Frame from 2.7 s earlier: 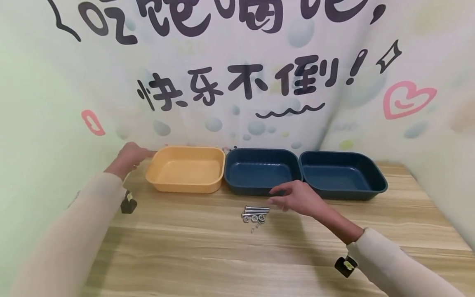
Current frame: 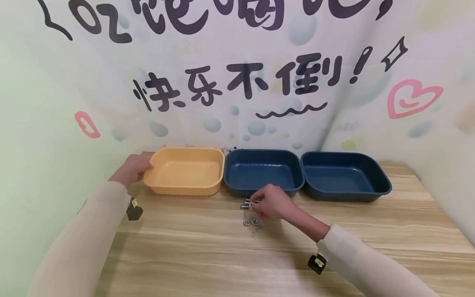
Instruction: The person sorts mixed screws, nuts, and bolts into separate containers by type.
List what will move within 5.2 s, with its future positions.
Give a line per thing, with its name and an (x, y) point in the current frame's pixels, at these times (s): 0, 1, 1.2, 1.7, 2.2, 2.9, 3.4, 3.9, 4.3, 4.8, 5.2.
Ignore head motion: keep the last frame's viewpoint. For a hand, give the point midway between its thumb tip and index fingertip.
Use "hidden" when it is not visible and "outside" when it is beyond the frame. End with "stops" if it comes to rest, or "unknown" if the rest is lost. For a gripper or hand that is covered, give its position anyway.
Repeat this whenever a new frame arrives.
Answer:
right hand: (250, 207) (211, 170) (210, 170) (214, 169) (217, 171) (223, 183) (232, 200) (237, 214) (239, 221) (243, 224) (244, 224)

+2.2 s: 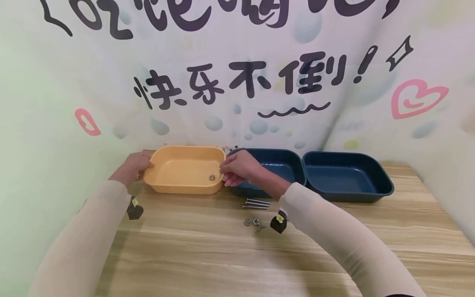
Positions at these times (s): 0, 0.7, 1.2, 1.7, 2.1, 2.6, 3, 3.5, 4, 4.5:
silver hex nut: (248, 222) (248, 222) (248, 222) (248, 222) (247, 221) (246, 221) (247, 221) (245, 220) (238, 204) (225, 188)
right hand: (218, 170) (224, 183) (234, 200) (239, 214) (240, 221) (244, 224) (245, 224) (244, 223) (237, 207) (223, 191)

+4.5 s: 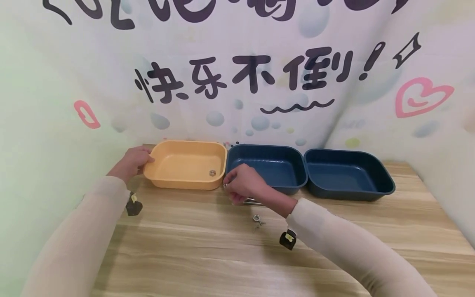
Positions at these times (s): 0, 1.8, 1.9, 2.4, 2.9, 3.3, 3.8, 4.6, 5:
silver hex nut: (226, 185) (198, 158) stops
right hand: (225, 188) (214, 171) (214, 171) (218, 171) (222, 176) (230, 180) (247, 184) (256, 207) (256, 214)

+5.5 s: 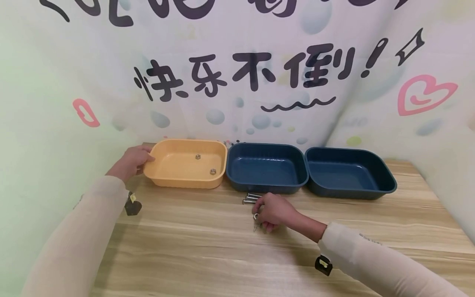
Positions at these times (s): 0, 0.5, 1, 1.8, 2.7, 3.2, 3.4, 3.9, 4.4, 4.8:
silver hex nut: (256, 216) (256, 216) (247, 201) (222, 169) (176, 157) stops
left hand: (154, 156) (154, 156) (154, 156) (154, 156) (155, 156) (154, 156) (155, 156) (150, 147) (175, 138) (193, 138)
right hand: (255, 219) (255, 218) (247, 204) (221, 172) (220, 162) (223, 162) (224, 161) (232, 158) (246, 159) (256, 169)

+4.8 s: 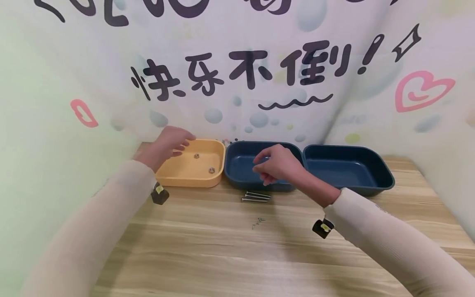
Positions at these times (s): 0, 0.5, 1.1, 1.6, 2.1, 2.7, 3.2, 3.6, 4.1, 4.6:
long silver bolt: (254, 200) (254, 200) (254, 200) (254, 199) (254, 201) (251, 196) (256, 174) (260, 175) (266, 176) (272, 177)
left hand: (191, 137) (210, 145) (226, 158) (225, 161) stops
right hand: (253, 167) (263, 182) (260, 199) (259, 203) (260, 203) (257, 197) (262, 177) (263, 172) (264, 174) (263, 182)

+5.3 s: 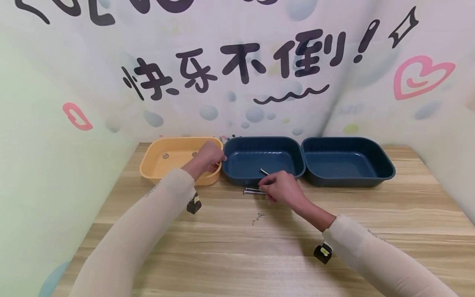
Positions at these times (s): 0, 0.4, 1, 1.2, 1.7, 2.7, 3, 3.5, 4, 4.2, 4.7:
long silver bolt: (255, 192) (254, 193) (254, 194) (254, 194) (251, 194) (251, 175) (254, 166) (264, 172) stops
right hand: (258, 188) (260, 193) (261, 197) (261, 197) (258, 195) (258, 178) (261, 168) stops

